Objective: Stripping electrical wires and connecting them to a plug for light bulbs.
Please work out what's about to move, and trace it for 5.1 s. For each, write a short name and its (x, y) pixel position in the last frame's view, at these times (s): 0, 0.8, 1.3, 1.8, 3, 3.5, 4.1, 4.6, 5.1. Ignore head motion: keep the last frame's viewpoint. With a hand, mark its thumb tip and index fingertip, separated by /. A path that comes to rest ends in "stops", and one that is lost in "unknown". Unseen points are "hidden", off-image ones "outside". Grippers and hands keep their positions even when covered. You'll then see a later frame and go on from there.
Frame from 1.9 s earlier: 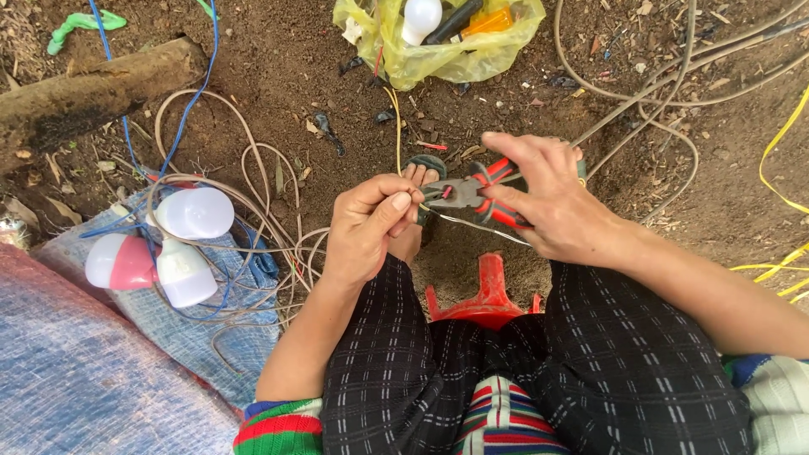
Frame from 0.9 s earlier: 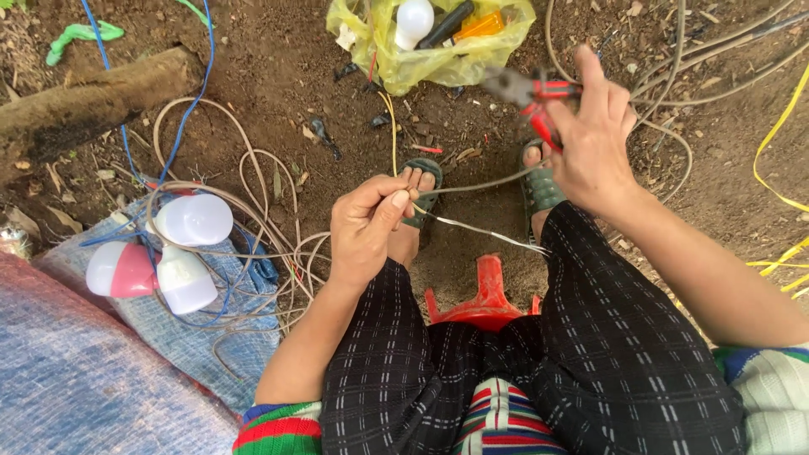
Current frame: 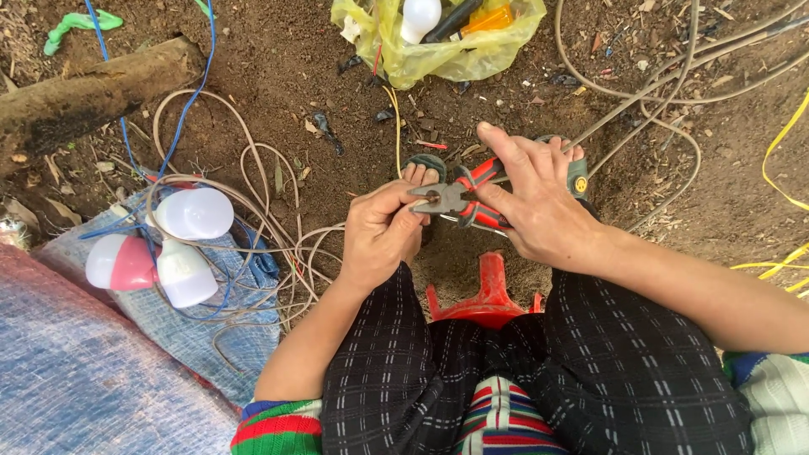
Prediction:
red and black pliers: (468, 198) (476, 213) (473, 228) (481, 206) (477, 221) (477, 225) (512, 145) (487, 174) (476, 209)
grey cable with red wire end: (404, 202) (403, 210) (400, 220) (401, 209) (403, 218) (402, 219) (415, 196) (420, 195) (406, 209)
left hand: (420, 209)/(436, 201) (435, 220)/(445, 229) (437, 236)/(444, 256) (443, 218)/(450, 208) (438, 229)/(453, 229) (444, 244)/(446, 239) (408, 190)/(428, 203) (424, 197)/(435, 192) (443, 219)/(437, 232)
right hand: (518, 204)/(482, 193) (514, 202)/(507, 204) (498, 198)/(475, 205) (510, 205)/(508, 210) (508, 201)/(500, 205) (505, 209)/(502, 217) (534, 176)/(537, 172) (510, 210)/(477, 168) (524, 205)/(475, 196)

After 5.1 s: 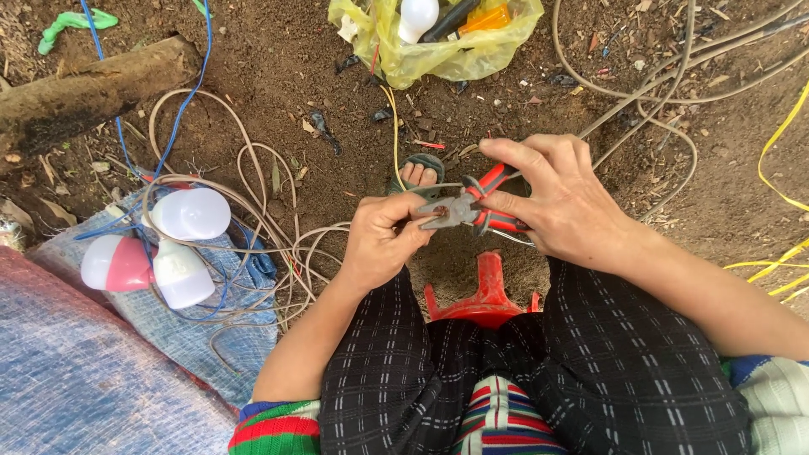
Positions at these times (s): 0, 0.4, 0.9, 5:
red and black pliers: (475, 207) (482, 219) (529, 186) (525, 117)
grey cable with red wire end: (404, 207) (399, 217) (417, 194) (396, 194)
left hand: (442, 218)/(436, 230) (444, 244)/(441, 242) (410, 203)/(424, 182) (395, 191)/(405, 184)
right hand: (523, 204)/(474, 195) (512, 213)/(502, 214) (523, 225)/(503, 202) unknown

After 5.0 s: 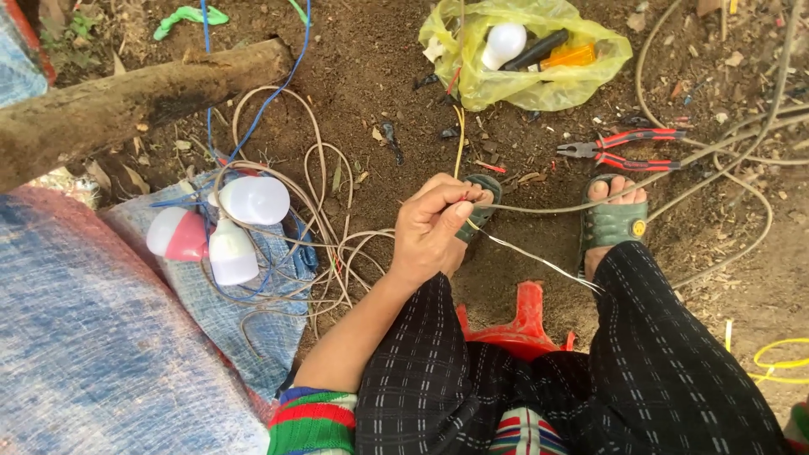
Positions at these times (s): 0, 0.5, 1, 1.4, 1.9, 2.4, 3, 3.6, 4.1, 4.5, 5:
grey cable with red wire end: (470, 205) (468, 206) (486, 207) (488, 213) (494, 230) (495, 226) (502, 240) (505, 245) (505, 245) stops
left hand: (470, 202)/(480, 197) (465, 199)/(461, 198) (480, 209)/(481, 207) (498, 219)/(486, 221) (511, 234)/(511, 243) (510, 229)/(505, 247) (522, 240)/(519, 256) (526, 247)/(520, 259) (518, 253)/(511, 269) (522, 264)/(525, 272) (520, 254)/(523, 263)

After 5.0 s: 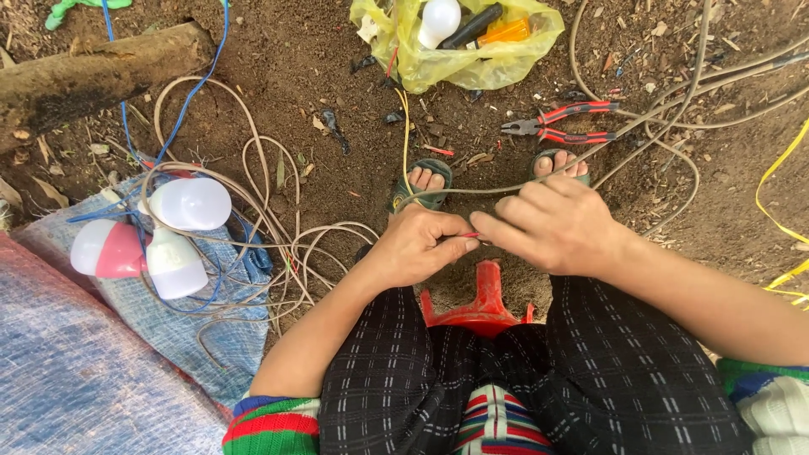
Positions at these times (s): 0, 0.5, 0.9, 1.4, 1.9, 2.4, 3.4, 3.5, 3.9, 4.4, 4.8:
left hand: (469, 238)/(474, 247) (471, 241)/(480, 246) (470, 239)/(476, 243) (467, 223)/(475, 229) (477, 231)/(486, 239) (473, 224)/(476, 236) (472, 240)/(475, 248) (474, 239)/(480, 246) (471, 229)/(479, 234) (480, 243)/(488, 247) (476, 229)/(481, 238)
right hand: (488, 230)/(482, 217) (497, 228)/(503, 251) (494, 231)/(494, 225) (502, 227)/(508, 220) (494, 234)/(497, 266) (489, 233)/(493, 226) (494, 235)/(492, 219) (492, 240)/(504, 240) (506, 223)/(509, 218) (496, 234)/(501, 263) (487, 235)/(495, 227)

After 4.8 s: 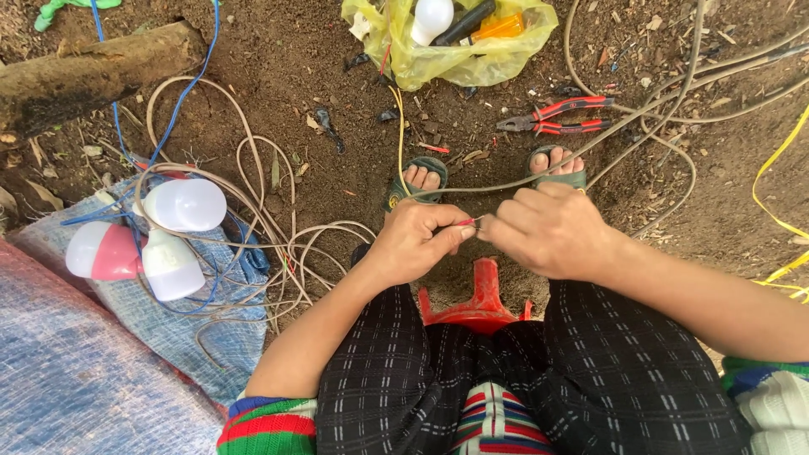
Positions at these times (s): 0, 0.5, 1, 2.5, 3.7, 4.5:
grey cable with red wire end: (458, 222) (453, 218) (459, 227) (443, 206) (474, 181) (451, 202)
left hand: (470, 227)/(475, 237) (466, 222)/(470, 234) (474, 228)/(479, 240) (454, 211)/(462, 219) (223, 254)/(222, 234) (310, 264)/(310, 262)
right hand: (482, 233)/(490, 225) (493, 231)/(496, 212) (490, 226)/(493, 256) (499, 203)/(504, 235) (446, 196)/(431, 186) (434, 217)/(422, 206)

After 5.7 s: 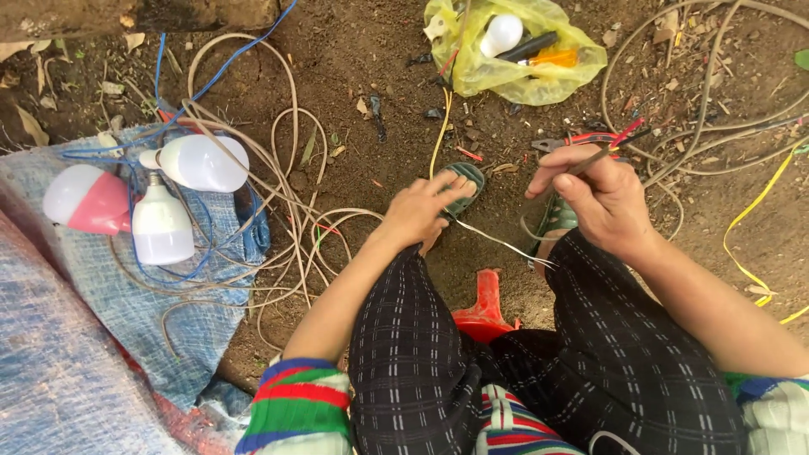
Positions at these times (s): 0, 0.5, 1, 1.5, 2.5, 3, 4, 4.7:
grey cable with red wire end: (589, 161) (552, 175) (503, 203) (541, 194) (475, 237) (529, 168) stops
white plug with blue wire: (110, 144) (110, 144) (110, 144) (110, 144) (202, 180) (428, 178) (442, 153) (467, 158)
black-handled screwdriver: (527, 48) (527, 48) (527, 48) (527, 48) (527, 48) (527, 48) (527, 48) (559, 72)
left hand: (440, 224)/(460, 194) (399, 220)/(401, 210) (247, 270)/(243, 262) (167, 213)/(146, 203) (214, 246)/(194, 200) (433, 201)/(429, 163) (441, 138)/(467, 134) (473, 152)/(488, 138)
right hand: (554, 176)/(541, 162) (537, 185)/(525, 173) (507, 199)/(497, 188) (546, 188)/(534, 180) (506, 182)/(498, 153) (432, 201)/(433, 186) (528, 99)/(518, 97) (569, 83)/(573, 79)

